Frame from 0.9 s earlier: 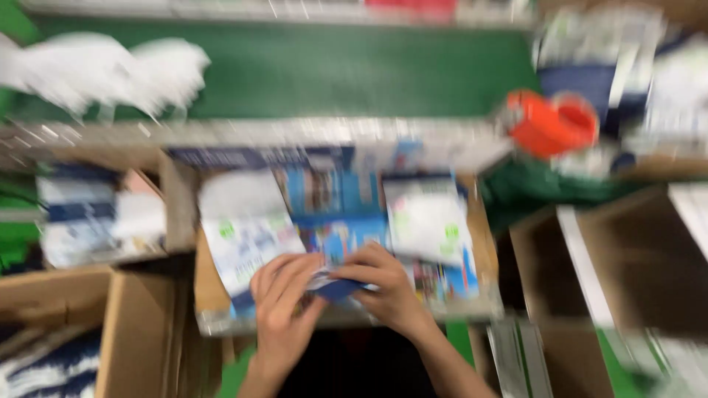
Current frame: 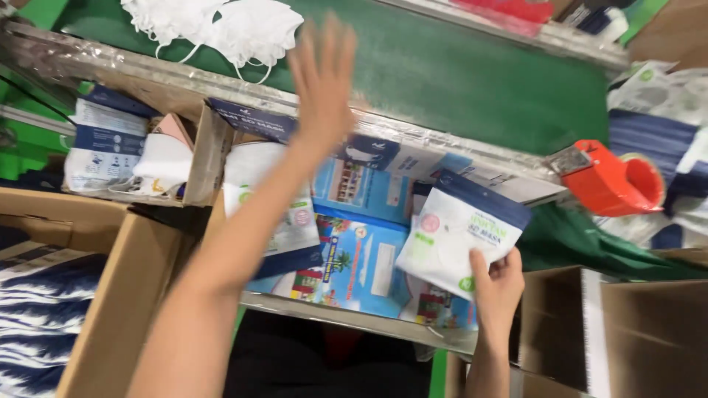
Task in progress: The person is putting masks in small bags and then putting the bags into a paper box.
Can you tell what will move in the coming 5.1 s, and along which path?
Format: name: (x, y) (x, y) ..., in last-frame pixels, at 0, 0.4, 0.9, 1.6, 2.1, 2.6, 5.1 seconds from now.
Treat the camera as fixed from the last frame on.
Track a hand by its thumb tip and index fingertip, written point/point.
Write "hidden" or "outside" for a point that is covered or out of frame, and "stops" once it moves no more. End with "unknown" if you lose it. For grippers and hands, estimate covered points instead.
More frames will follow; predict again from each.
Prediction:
white and navy mask bag: (462, 235) (448, 229) (461, 234) stops
stack of white masks: (257, 31) (365, 97) (332, 254) (318, 297) (300, 291) (343, 288) hidden
white and navy mask bag: (282, 227) (282, 227) (282, 227) (282, 227) (278, 231) (323, 229) (350, 294)
left hand: (359, 104)/(345, 37) (343, 114)/(351, 86) (347, 284)/(330, 211) (283, 264)/(289, 249) (303, 262)/(299, 250) (329, 263)/(325, 248) (320, 291)/(322, 282)
right hand: (463, 252)/(478, 234) (448, 222)/(484, 188) (352, 267)/(369, 219) (376, 276)/(373, 267) (338, 264)/(336, 258) (348, 260)/(362, 238) (392, 293)/(396, 277)

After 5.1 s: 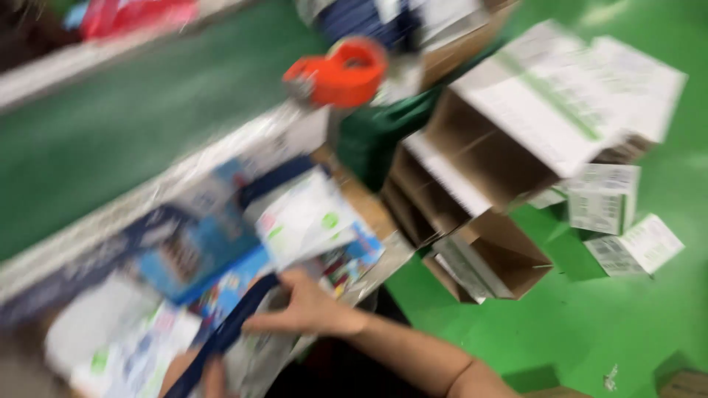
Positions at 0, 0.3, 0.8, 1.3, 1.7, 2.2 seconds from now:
white and navy mask bag: (241, 345) (285, 227) (242, 244) (226, 273) stops
stack of white masks: hidden outside outside outside (173, 387) (276, 376)
left hand: (224, 367)/(223, 357) (120, 266)/(38, 251) outside (224, 381)/(140, 356) (240, 362)/(178, 338) outside
right hand: (252, 317)/(248, 300) (298, 243)/(308, 192) (257, 250)/(238, 216) (222, 351)/(179, 309) (235, 370)/(204, 298) (258, 325)/(247, 318)

